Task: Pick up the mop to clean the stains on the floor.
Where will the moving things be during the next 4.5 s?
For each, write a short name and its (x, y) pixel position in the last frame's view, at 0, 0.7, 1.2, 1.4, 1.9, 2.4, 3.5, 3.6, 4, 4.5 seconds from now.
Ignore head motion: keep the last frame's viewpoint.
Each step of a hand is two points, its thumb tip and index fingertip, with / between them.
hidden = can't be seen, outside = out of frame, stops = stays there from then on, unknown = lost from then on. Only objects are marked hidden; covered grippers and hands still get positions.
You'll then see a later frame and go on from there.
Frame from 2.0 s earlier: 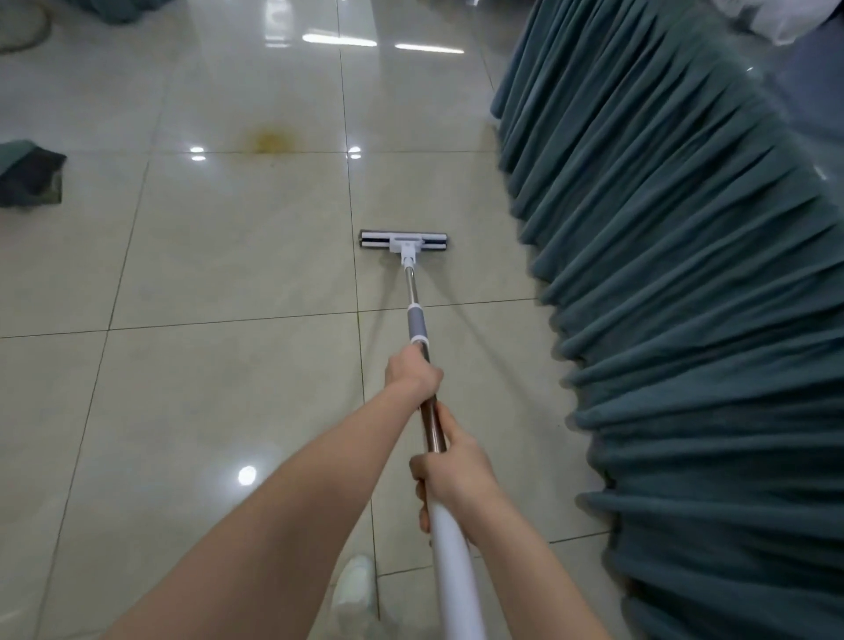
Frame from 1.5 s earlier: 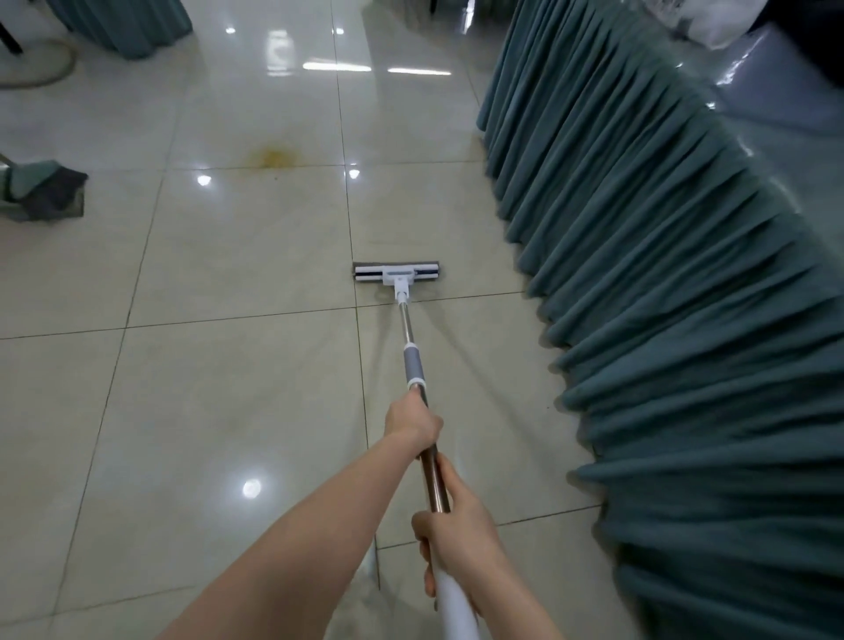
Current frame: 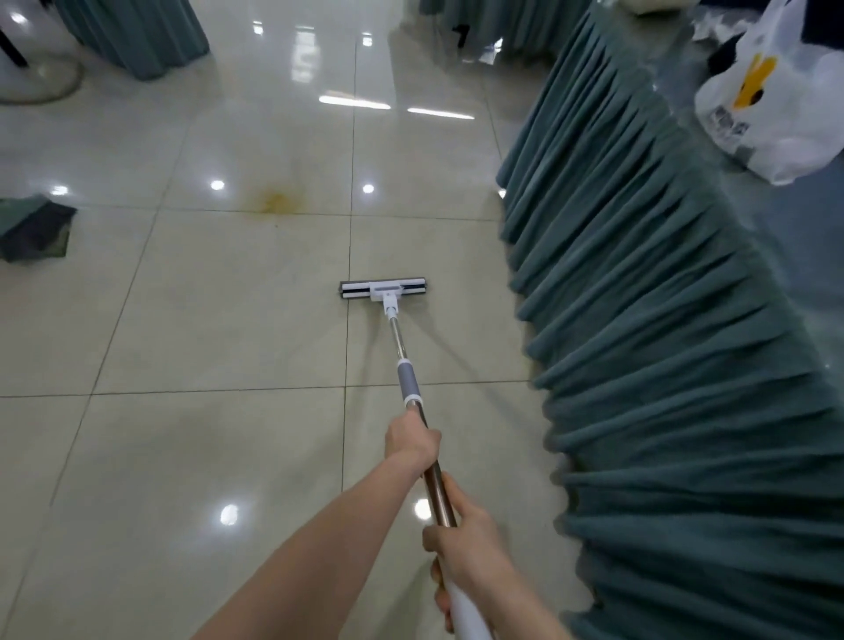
white sponge mop with steel pole: (410, 388) (433, 206) (372, 106) (357, 83) (384, 130) (469, 254) (338, 172) (317, 155) (255, 118) (237, 146)
left hand: (429, 431)/(421, 420) (453, 243)/(445, 243) (392, 141)/(386, 144) (374, 118)/(371, 122) (402, 167)/(395, 169) (493, 285)/(471, 282) (366, 204)/(358, 207) (345, 192)/(338, 195) (278, 149)/(274, 149) (261, 183)/(253, 179)
right hand: (435, 540)/(425, 462) (468, 271)/(454, 239) (398, 145)/(385, 122) (381, 112)/(366, 93) (420, 167)/(400, 145) (546, 311)/(522, 285) (387, 219)/(361, 188) (362, 202)/(337, 162) (276, 160)/(263, 140) (250, 198)/(243, 173)

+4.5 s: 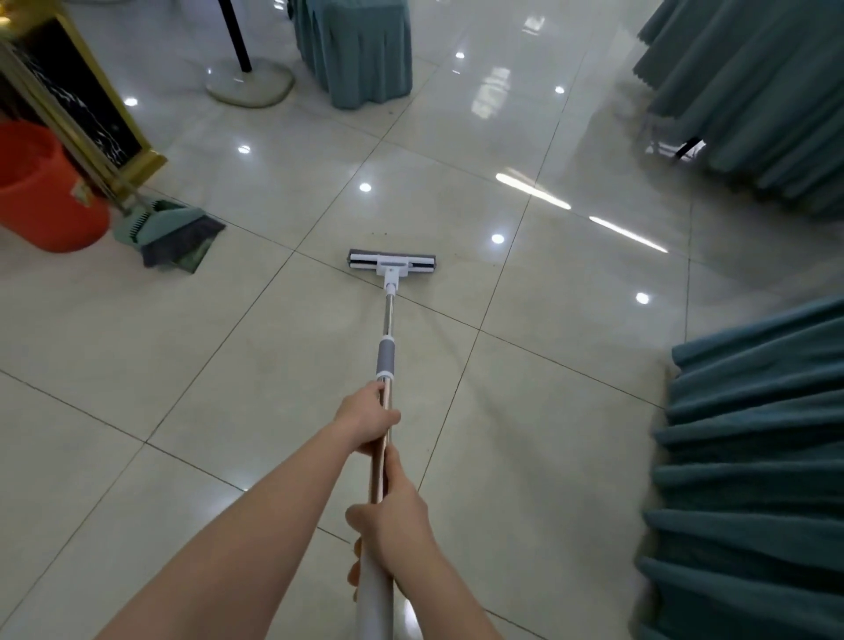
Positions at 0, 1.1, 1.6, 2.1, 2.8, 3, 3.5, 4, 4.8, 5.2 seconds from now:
white sponge mop with steel pole: (385, 364) outside (2, 549) (220, 291) (265, 120) (236, 103) (42, 136) outside (189, 105) (309, 107)
left hand: (395, 414)/(388, 386) outside (6, 615)/(62, 571) (208, 345)/(234, 334) (261, 162)/(272, 168) (237, 147)/(246, 157) (57, 197)/(85, 191) outside/(4, 218) (195, 163)/(210, 156) (308, 165)/(316, 161)
right hand: (366, 522)/(375, 436) outside outside (17, 414)/(117, 363) (147, 132)/(207, 126) (117, 106)/(164, 103) outside outside (30, 115)/(115, 111) (198, 125)/(238, 97)

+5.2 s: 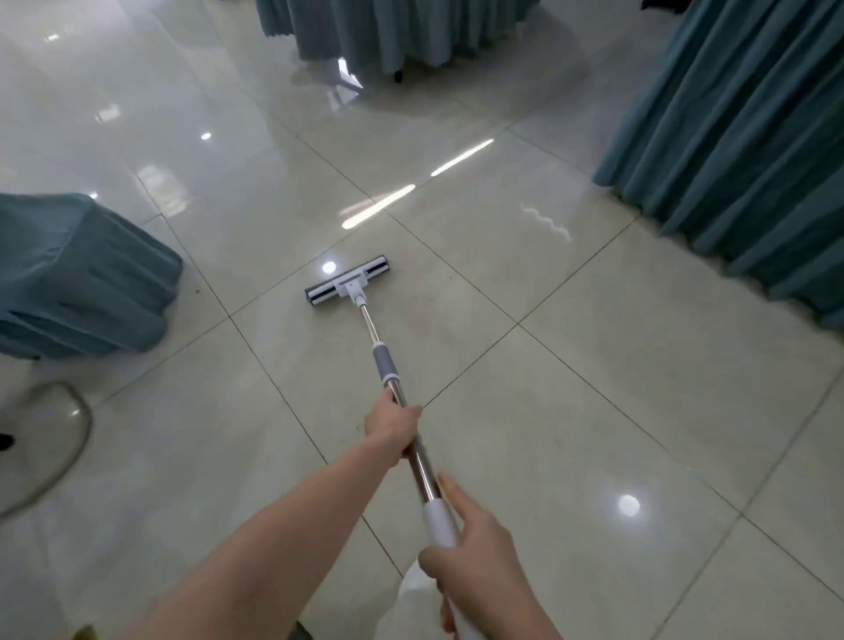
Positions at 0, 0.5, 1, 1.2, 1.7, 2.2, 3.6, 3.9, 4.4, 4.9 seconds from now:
white sponge mop with steel pole: (386, 369) (476, 522) outside outside (454, 344) (504, 394) (478, 639) (370, 404) (310, 405) outside
left hand: (414, 410)/(407, 398) (506, 567)/(490, 538) outside outside (472, 380)/(462, 371) (521, 430)/(510, 422) outside/(498, 639) (404, 433)/(399, 428) (339, 441)/(335, 422) outside
right hand: (431, 556)/(420, 466) outside outside outside (484, 508)/(484, 425) (557, 605)/(553, 501) outside (383, 610)/(380, 529) (283, 611)/(300, 510) outside

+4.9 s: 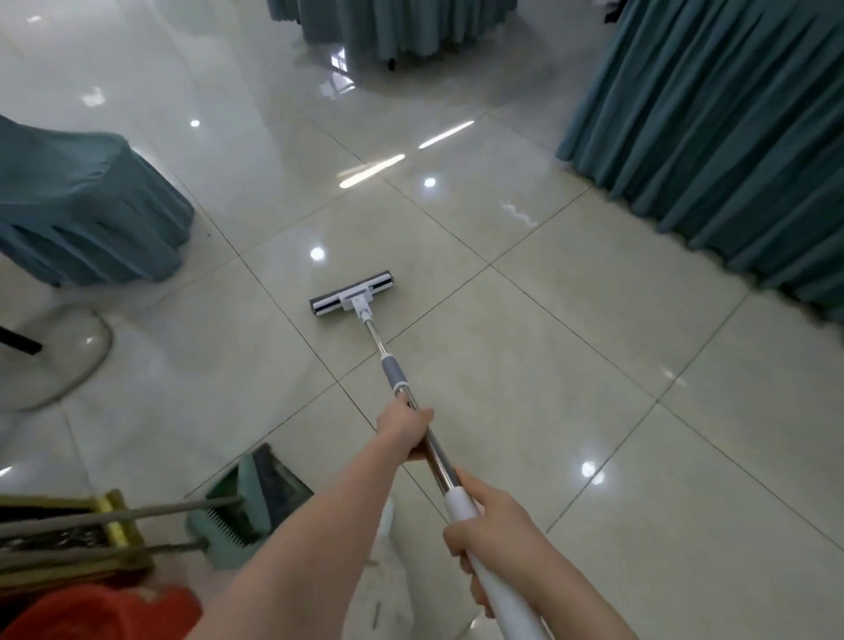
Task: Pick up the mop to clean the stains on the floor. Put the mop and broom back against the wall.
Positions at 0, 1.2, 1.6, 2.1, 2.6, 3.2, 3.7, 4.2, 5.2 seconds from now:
white sponge mop with steel pole: (397, 379) outside outside hidden hidden hidden hidden hidden hidden
left hand: (428, 415)/(421, 412) outside outside unknown
right hand: (458, 542)/(429, 480) outside outside unknown

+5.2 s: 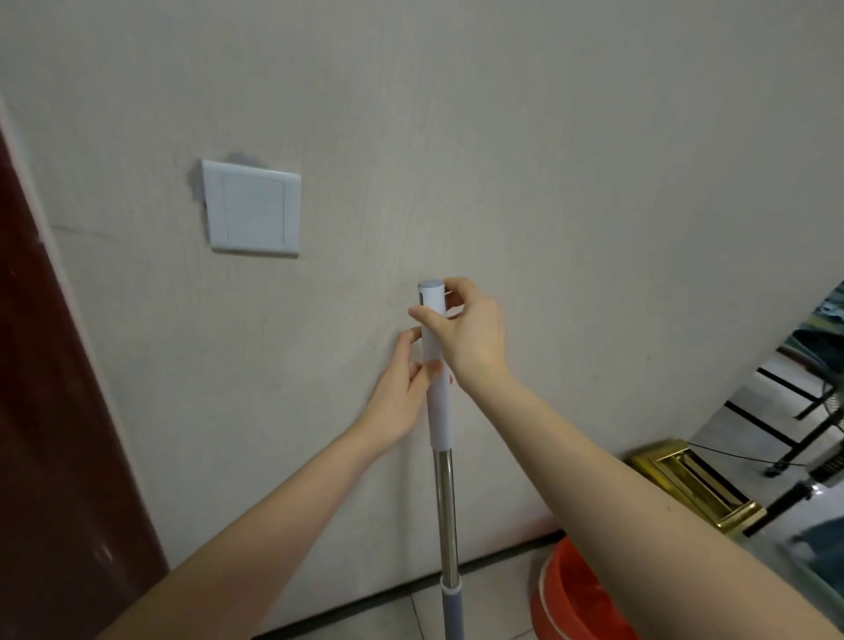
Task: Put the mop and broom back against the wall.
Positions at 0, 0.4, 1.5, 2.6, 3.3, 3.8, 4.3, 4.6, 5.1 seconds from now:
white sponge mop with steel pole: (447, 528) (439, 486) (428, 470) outside stops
left hand: (437, 356)/(439, 332) (449, 315)/(448, 287) (443, 359)/(420, 301) (593, 513)/(600, 485) outside outside outside outside outside
right hand: (412, 304)/(433, 288) (432, 257)/(454, 247) (438, 266)/(449, 231) (695, 486)/(677, 475) outside outside outside outside outside

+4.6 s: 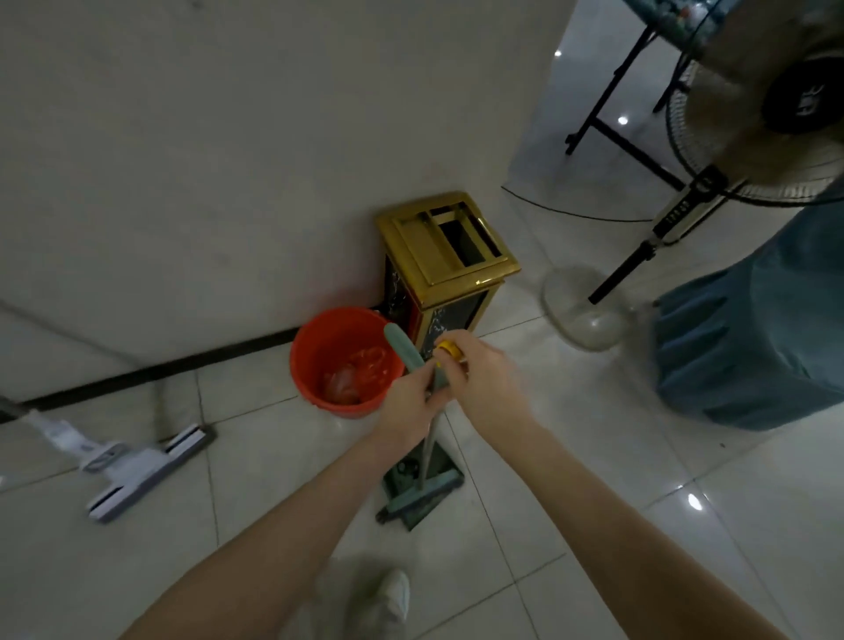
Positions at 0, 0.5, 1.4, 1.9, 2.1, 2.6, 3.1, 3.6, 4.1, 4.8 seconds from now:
green broom and dustpan set: (426, 446) (427, 449) (424, 434) (428, 425) (426, 425) (416, 423) (329, 428) (243, 406) (223, 361) (218, 350)
left hand: (453, 386)/(454, 378) (451, 416)/(444, 365) (440, 388)/(437, 344) (438, 379)/(436, 346) (437, 379)/(428, 344) (420, 385)/(404, 355) (296, 385)/(282, 353) (155, 342)/(149, 312) (115, 280)/(115, 252) (84, 260)/(83, 226)
right hand: (438, 349)/(435, 342) (452, 351)/(450, 349) (444, 300)/(444, 301) (437, 294)/(439, 289) (429, 306)/(428, 303) (392, 316)/(391, 309) (225, 302)/(226, 301) (46, 249)/(54, 261) outside/(10, 178) (3, 160)/(31, 164)

